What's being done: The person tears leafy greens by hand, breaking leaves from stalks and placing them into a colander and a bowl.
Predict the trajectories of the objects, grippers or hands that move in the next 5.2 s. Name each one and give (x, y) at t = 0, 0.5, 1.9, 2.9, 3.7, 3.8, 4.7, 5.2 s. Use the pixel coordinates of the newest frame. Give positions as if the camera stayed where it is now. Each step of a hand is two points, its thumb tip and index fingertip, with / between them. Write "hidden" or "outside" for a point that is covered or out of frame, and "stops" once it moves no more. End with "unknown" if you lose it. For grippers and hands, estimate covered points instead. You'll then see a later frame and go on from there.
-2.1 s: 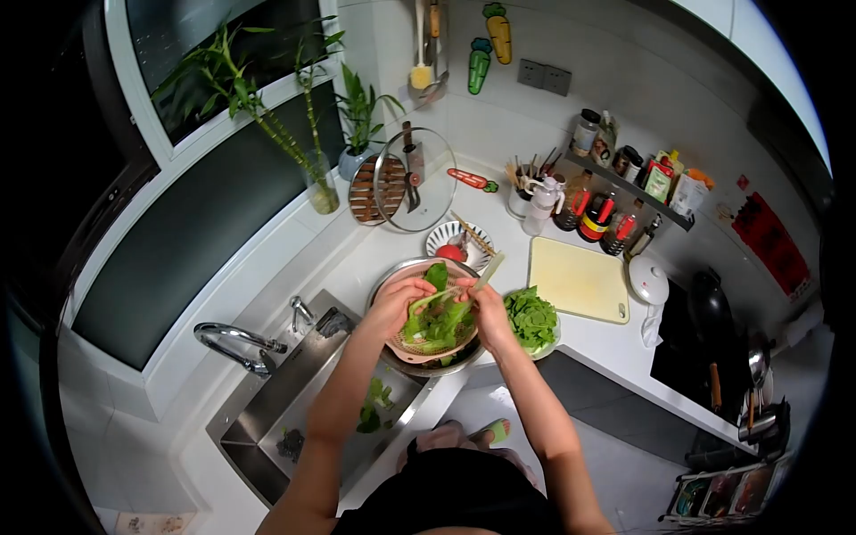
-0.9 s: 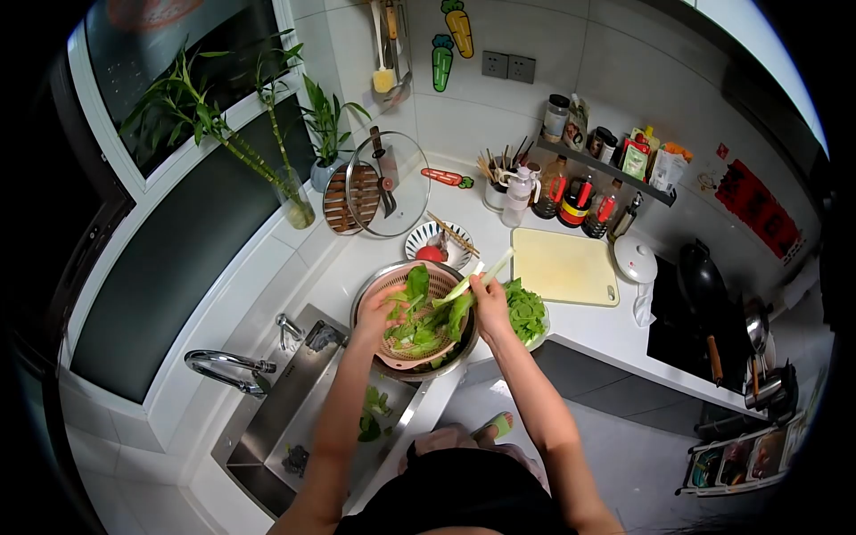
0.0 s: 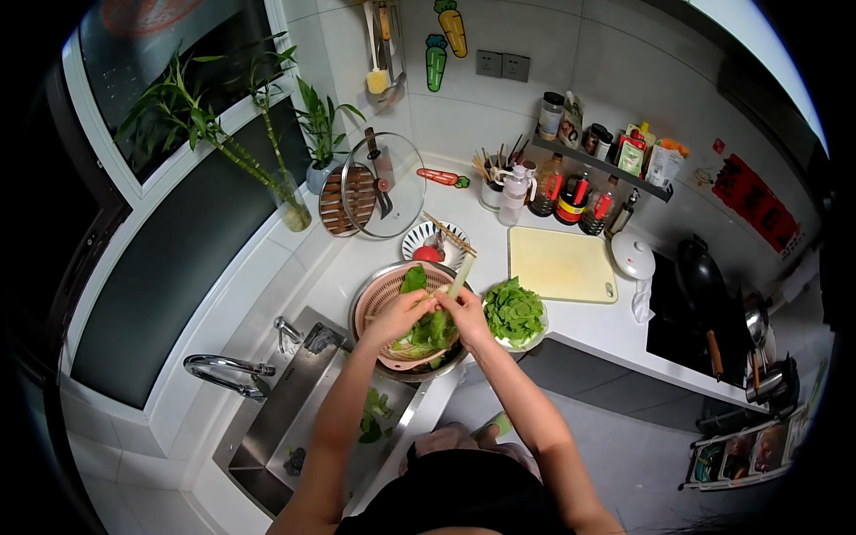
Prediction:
green leaf with long white stalk: (444, 300) (437, 307) (439, 309) (619, 360) (686, 447) (688, 449) (675, 455) (632, 410)
left hand: (430, 300)/(433, 306) (420, 287)/(431, 293) (413, 301)/(422, 300) (606, 362)/(598, 378) (686, 417)/(686, 423) (691, 437)/(681, 453) (682, 454)/(673, 463) (628, 390)/(627, 393)
right hand: (439, 294)/(437, 295) (426, 306)/(425, 308) (456, 277)/(448, 276) (638, 354)/(630, 354) (700, 448)/(693, 450) (699, 449)/(692, 451) (697, 442)/(691, 446) (648, 410)/(642, 406)

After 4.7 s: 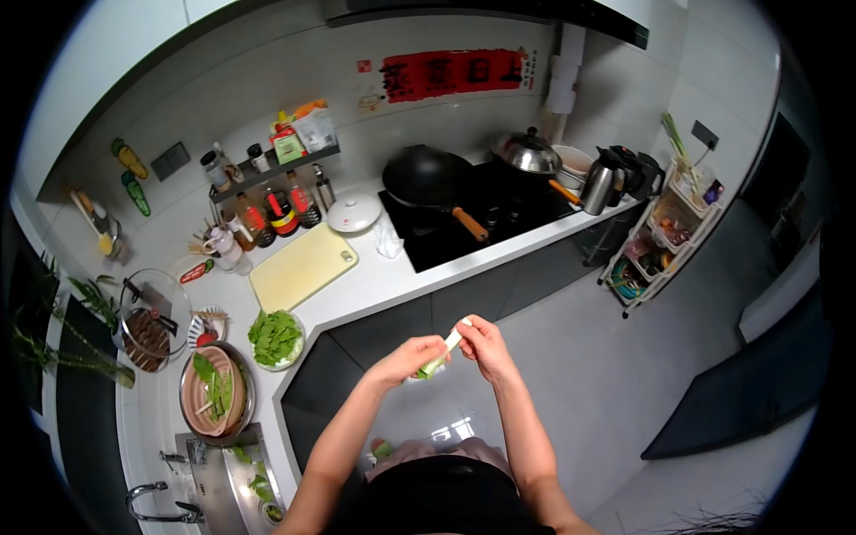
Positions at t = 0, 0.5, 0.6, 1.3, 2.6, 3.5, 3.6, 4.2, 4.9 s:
green leaf with long white stalk: (441, 353) (349, 350) (327, 352) (268, 338) hidden hidden hidden hidden hidden
broad green leaf: hidden hidden hidden hidden (222, 396) (193, 372) (196, 374) (197, 387) (202, 387)
left hand: (445, 348)/(448, 361) (329, 338)/(335, 340) (332, 349)/(336, 356) (286, 343)/(288, 329) (205, 395)/(204, 393) (180, 370)/(181, 365) (184, 371)/(186, 367) (176, 378)/(178, 380) (182, 379)/(186, 379)
right hand: (462, 323)/(460, 330) (362, 339)/(356, 340) (343, 343)/(339, 344) (335, 332)/(334, 334) (209, 424)/(205, 422) (181, 360)/(182, 358) (182, 358)/(184, 358) (191, 368)/(188, 364) (190, 362)/(191, 363)

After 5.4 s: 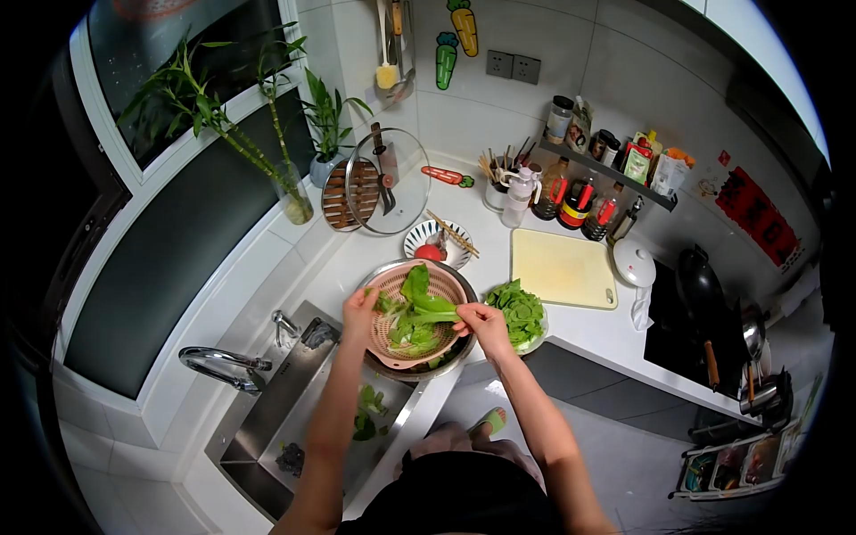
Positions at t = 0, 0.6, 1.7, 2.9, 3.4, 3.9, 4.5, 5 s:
broad green leaf: (431, 310) (436, 316) (432, 331) (513, 327) (524, 322) hidden hidden hidden
left hand: (381, 293)/(386, 291) (427, 316)/(435, 311) (404, 295)/(409, 304) (536, 310)/(537, 295) (543, 298)/(547, 283) (535, 265)/(535, 266) (412, 292)/(411, 289) (414, 303)/(406, 296)
right hand: (459, 311)/(456, 311) (462, 307)/(458, 305) (453, 325)/(448, 323) (554, 349)/(555, 345) (545, 321)/(545, 316) (555, 321)/(554, 313) (508, 329)/(504, 325) (467, 335)/(463, 330)

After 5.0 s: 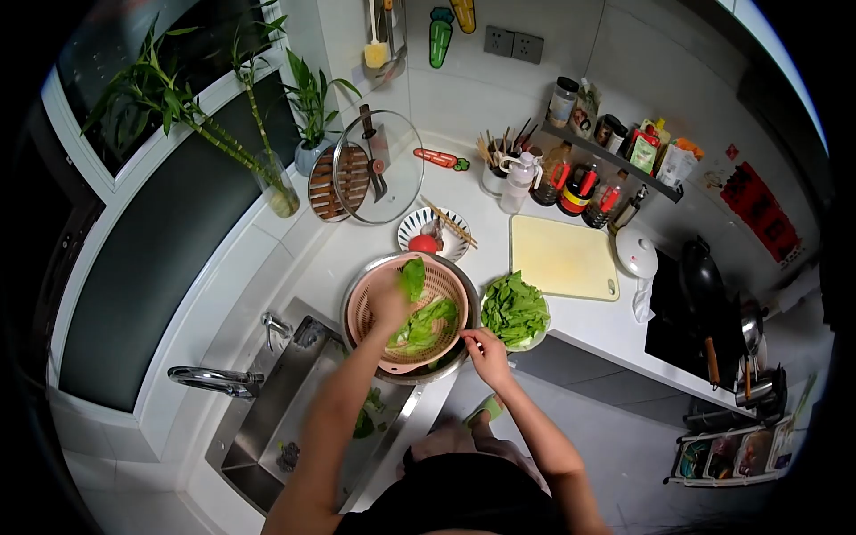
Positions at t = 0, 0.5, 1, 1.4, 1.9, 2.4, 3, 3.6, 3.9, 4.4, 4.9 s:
ruffled green leaf: (412, 280) (406, 252) (394, 259) (398, 279) (399, 299) (408, 304) (423, 310) (426, 324) (420, 325) (419, 321) (409, 303)
left hand: (410, 299)/(401, 291) (414, 270)/(417, 265) (405, 279)/(409, 257) (394, 298)/(388, 255) (393, 292)/(404, 269) (405, 279)/(403, 276) (386, 285)/(397, 284) (385, 276)/(392, 279) (413, 295)/(423, 288) (414, 303)/(419, 295) (397, 291)/(403, 281)
right hand: (469, 339)/(464, 333) (477, 334)/(470, 329) (426, 309)/(424, 303) (456, 308)/(455, 298) (420, 320)/(432, 277) (423, 302)/(419, 296) (437, 300)/(431, 293) (435, 308)/(429, 304) (428, 309)/(424, 295) (433, 309)/(429, 303) (418, 312)/(421, 302)

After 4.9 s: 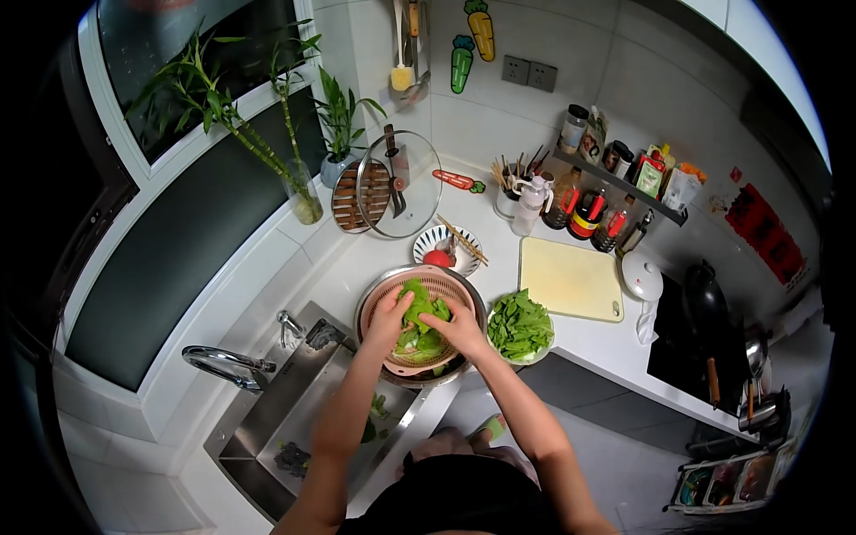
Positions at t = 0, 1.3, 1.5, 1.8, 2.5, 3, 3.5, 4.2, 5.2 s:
ruffled green leaf: (420, 306) (425, 313) (422, 313) (424, 319) (467, 340) (546, 307) (532, 322) hidden hidden
left hand: (410, 294)/(416, 286) (424, 302)/(419, 293) (410, 295)/(413, 290) (410, 296)/(409, 286) (483, 332)/(481, 339) (558, 312)/(560, 310) (546, 332)/(548, 316) (555, 324)/(558, 299) (411, 315)/(413, 310)
right hand: (428, 314)/(431, 306) (435, 311)/(448, 282) (444, 317)/(448, 303) (440, 325)/(442, 328) (491, 339)/(491, 335) (592, 358)/(590, 360) (625, 382)/(623, 381) (626, 375)/(624, 374) (421, 384)/(416, 376)

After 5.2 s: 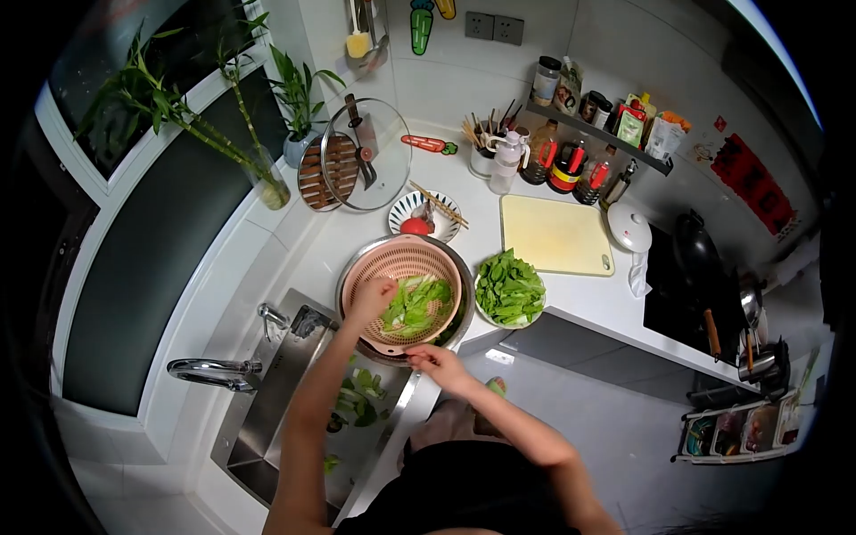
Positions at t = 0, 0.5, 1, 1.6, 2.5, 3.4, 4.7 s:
light green leaf with pale stem: (412, 300) (422, 283) (399, 268) (590, 315) (672, 500) (672, 493) (658, 435)
left hand: (394, 291)/(395, 284) (414, 286)/(416, 277) (396, 271)/(397, 275) (588, 342)/(597, 331) (693, 452)/(690, 458) (682, 462)/(678, 468) (662, 427)/(661, 435)
right hand: (413, 363)/(406, 355) (460, 344)/(451, 343) (465, 329)/(455, 328) (584, 355)/(591, 331) (661, 516)/(668, 505) (671, 507)/(677, 495) (678, 437)/(675, 438)

